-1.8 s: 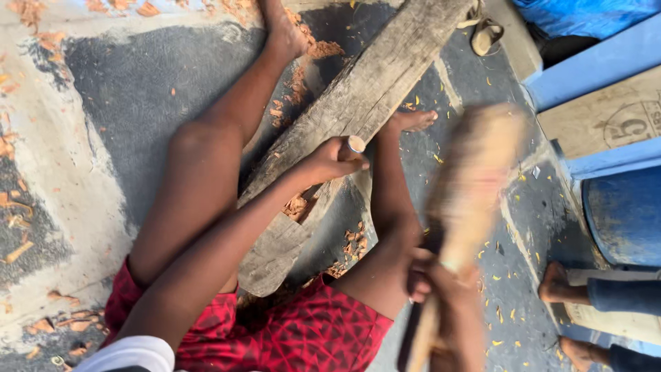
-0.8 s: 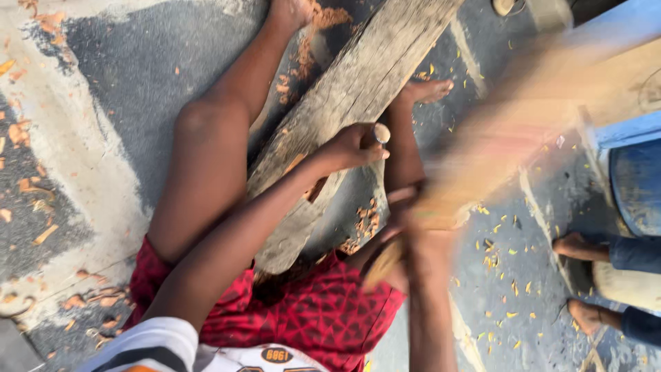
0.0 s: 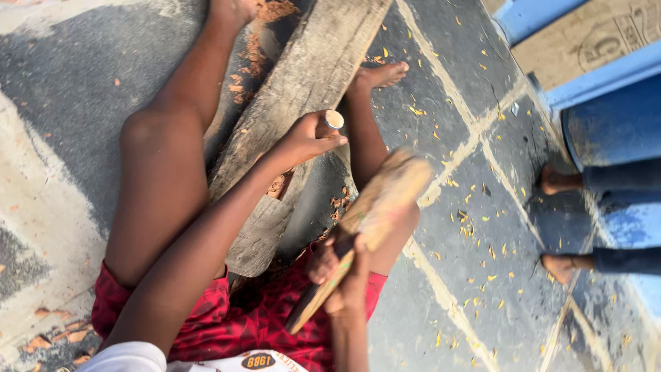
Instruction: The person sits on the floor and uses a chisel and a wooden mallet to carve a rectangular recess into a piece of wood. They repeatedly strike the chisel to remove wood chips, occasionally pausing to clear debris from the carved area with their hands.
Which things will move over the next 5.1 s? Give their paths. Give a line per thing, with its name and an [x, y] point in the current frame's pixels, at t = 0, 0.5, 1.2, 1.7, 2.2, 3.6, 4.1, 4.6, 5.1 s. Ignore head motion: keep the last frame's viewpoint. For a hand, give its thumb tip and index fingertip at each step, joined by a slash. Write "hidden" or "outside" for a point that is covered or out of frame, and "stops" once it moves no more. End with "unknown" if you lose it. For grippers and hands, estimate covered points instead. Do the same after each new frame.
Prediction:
wooden mallet: [372, 222] [596, 135] outside [366, 157] [350, 205] [327, 220] [320, 222] [328, 224] [458, 223]
chisel with light wooden handle: [323, 128] [322, 132] [329, 126] [325, 131] [325, 133] [327, 139] [303, 127] [333, 153] [331, 170]
left hand: [348, 142]/[342, 130] [350, 143]/[340, 136] [359, 136]/[351, 125] [356, 127]/[357, 117] [351, 142]/[340, 130] [352, 131]/[351, 138] [329, 130]/[320, 130] [343, 168]/[342, 147] [339, 194]/[352, 171]
right hand: [366, 241]/[335, 244] [406, 219]/[407, 198] [440, 57]/[431, 63] [343, 192]/[344, 183] [335, 248]/[334, 246] [321, 246]/[317, 248] [318, 239]/[317, 245] [326, 244]/[319, 237] [388, 255]/[400, 248]

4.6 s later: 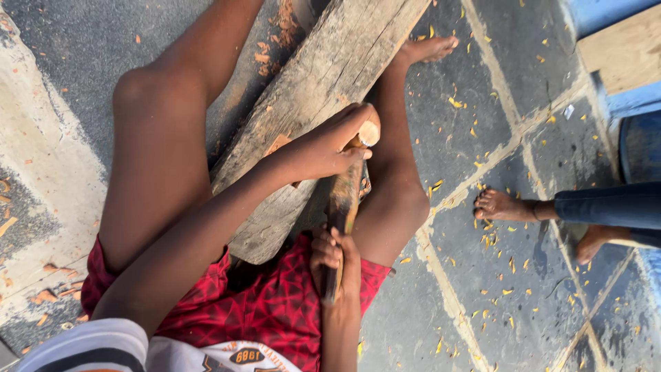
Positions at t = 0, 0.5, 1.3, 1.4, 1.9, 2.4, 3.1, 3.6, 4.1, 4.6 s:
wooden mallet: [343, 212] [487, 236] [390, 211] [434, 213] [414, 207] [387, 215] [397, 230] [391, 235] [385, 232] [381, 229]
chisel with light wooden handle: [358, 138] [353, 157] [354, 162] [354, 165] [356, 165] [354, 155] [338, 153] [327, 128] [332, 135] [328, 124]
left hand: [367, 156]/[369, 132] [358, 185]/[376, 161] [354, 186]/[362, 159] [356, 189]/[369, 160] [357, 192]/[373, 157] [355, 184]/[360, 156] [366, 179]/[353, 173] [366, 145]/[342, 140] [353, 147]/[349, 138] [355, 133]/[346, 116]
right hand: [337, 232]/[332, 224] [403, 257]/[416, 251] [354, 259]/[361, 255] [376, 264]/[383, 257] [372, 257]/[381, 254] [350, 254]/[357, 245] [363, 255]/[364, 258] [357, 255]/[359, 257] [351, 258]/[351, 259] [349, 255]/[352, 256]

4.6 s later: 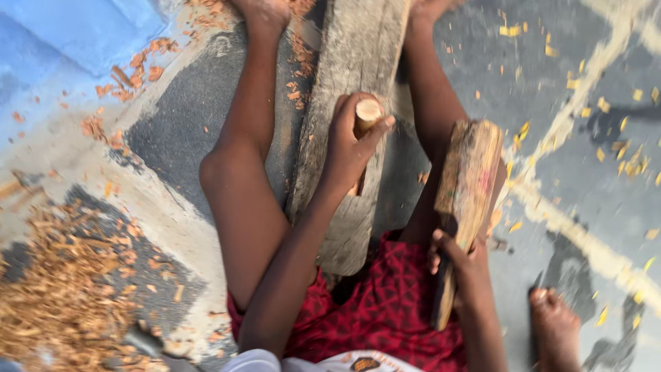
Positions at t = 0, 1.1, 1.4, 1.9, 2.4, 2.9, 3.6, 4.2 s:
wooden mallet: [463, 198] [518, 101] [449, 135] [443, 116] [409, 114] [469, 82] [432, 116] [427, 171]
chisel with light wooden handle: [365, 122] [379, 112] [375, 110] [384, 103] [364, 149] [384, 98] [371, 97] [341, 141]
left hand: [393, 119]/[378, 107] [402, 117]/[397, 97] [401, 116]/[397, 93] [406, 108]/[402, 83] [406, 106]/[395, 70] [406, 98]/[403, 76] [393, 102]/[394, 77] [363, 142]/[367, 121]
right hand: [438, 235]/[443, 236] [476, 201]/[475, 187] [450, 194]/[455, 198] [439, 183]/[447, 177] [420, 177]/[422, 168] [424, 139]/[429, 136] [432, 182]/[436, 176] [420, 198]/[418, 205]

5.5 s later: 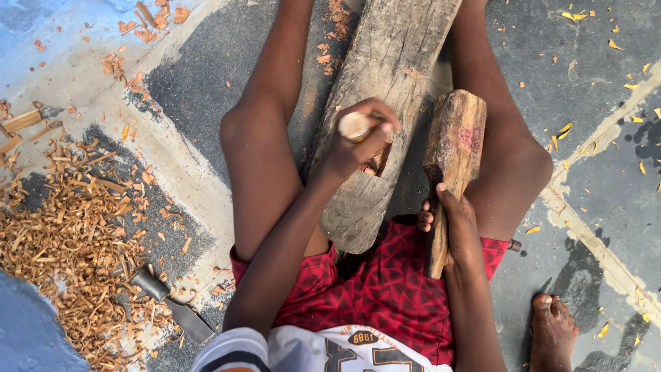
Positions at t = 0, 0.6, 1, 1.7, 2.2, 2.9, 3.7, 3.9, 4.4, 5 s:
wooden mallet: [452, 160] [581, 249] [592, 239] [539, 208] [512, 220] [536, 233] [542, 237] stops
chisel with light wooden handle: [357, 132] [450, 174] [456, 156] [438, 154] [436, 172] [426, 193] [361, 116] [343, 115] [375, 114] [375, 122]
left hand: [388, 128]/[391, 128] [464, 194]/[471, 178] [472, 176]/[476, 159] [457, 173]/[460, 170] [455, 186]/[459, 170] [474, 209]/[484, 188] [388, 110]/[388, 109] [362, 102]/[360, 98] [405, 106]/[404, 108] [403, 121]/[406, 119]
right hand: [442, 186]/[439, 188] [507, 298]/[509, 277] [520, 291]/[536, 284] [477, 278]/[486, 272] [457, 289]/[465, 282] [483, 275]/[486, 274] [493, 272]/[497, 271] [496, 273]/[498, 270] [499, 272]/[496, 266] [505, 272]/[502, 268]

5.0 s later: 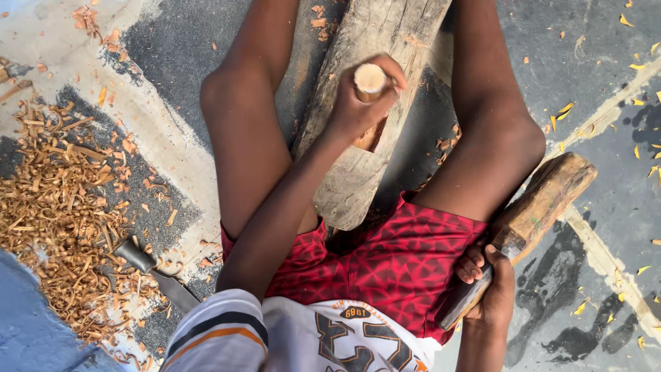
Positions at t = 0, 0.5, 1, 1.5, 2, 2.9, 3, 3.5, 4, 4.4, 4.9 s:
wooden mallet: [530, 222] [524, 219] [490, 204] [491, 201] [509, 222] [507, 223] [509, 222] [507, 221] [511, 226] stops
chisel with light wooden handle: [369, 91] [428, 154] [409, 145] [426, 150] [297, 77] [374, 180] [375, 181] [382, 56] [359, 157] [387, 86] [352, 58]
left hand: [398, 91]/[401, 89] [460, 174]/[466, 158] [453, 165]/[464, 146] [446, 168]/[459, 157] [324, 56]/[322, 54] [397, 197]/[405, 186] [390, 208]/[395, 194] [404, 47]/[404, 27] [385, 157]/[394, 150] [404, 90]/[407, 83] [380, 44]/[374, 45]
right hand: [492, 251]/[489, 246] [475, 253]/[479, 249] [439, 252]/[451, 250] [447, 249]/[456, 237] [458, 256]/[462, 257] [459, 257]/[459, 254] [459, 256]/[459, 255] [461, 256]/[461, 252] [465, 261]/[462, 260] [467, 263]/[464, 261] [472, 266]/[465, 256]

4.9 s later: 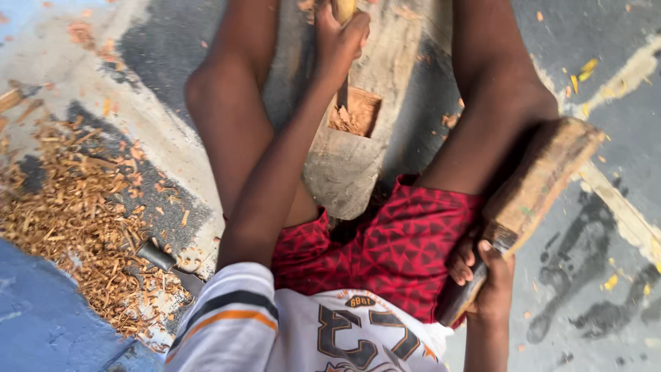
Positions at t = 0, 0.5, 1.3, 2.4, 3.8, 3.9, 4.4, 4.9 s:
chisel with light wooden handle: [343, 36] [344, 50] [345, 52] [357, 48] [355, 113] [345, 68] [359, 85] [351, 68]
left hand: [371, 17]/[366, 20] [360, 11]/[349, 1] [363, 26]/[369, 28] [379, 36]/[379, 42] [379, 64]/[377, 66] outside/[356, 3] [372, 72]/[363, 89] [389, 30]/[390, 52]
right hand: [485, 246]/[478, 236] [490, 245]/[484, 238] [497, 251]/[482, 238] [501, 249]/[483, 236] [500, 253]/[480, 240] [503, 255]/[484, 241] stops

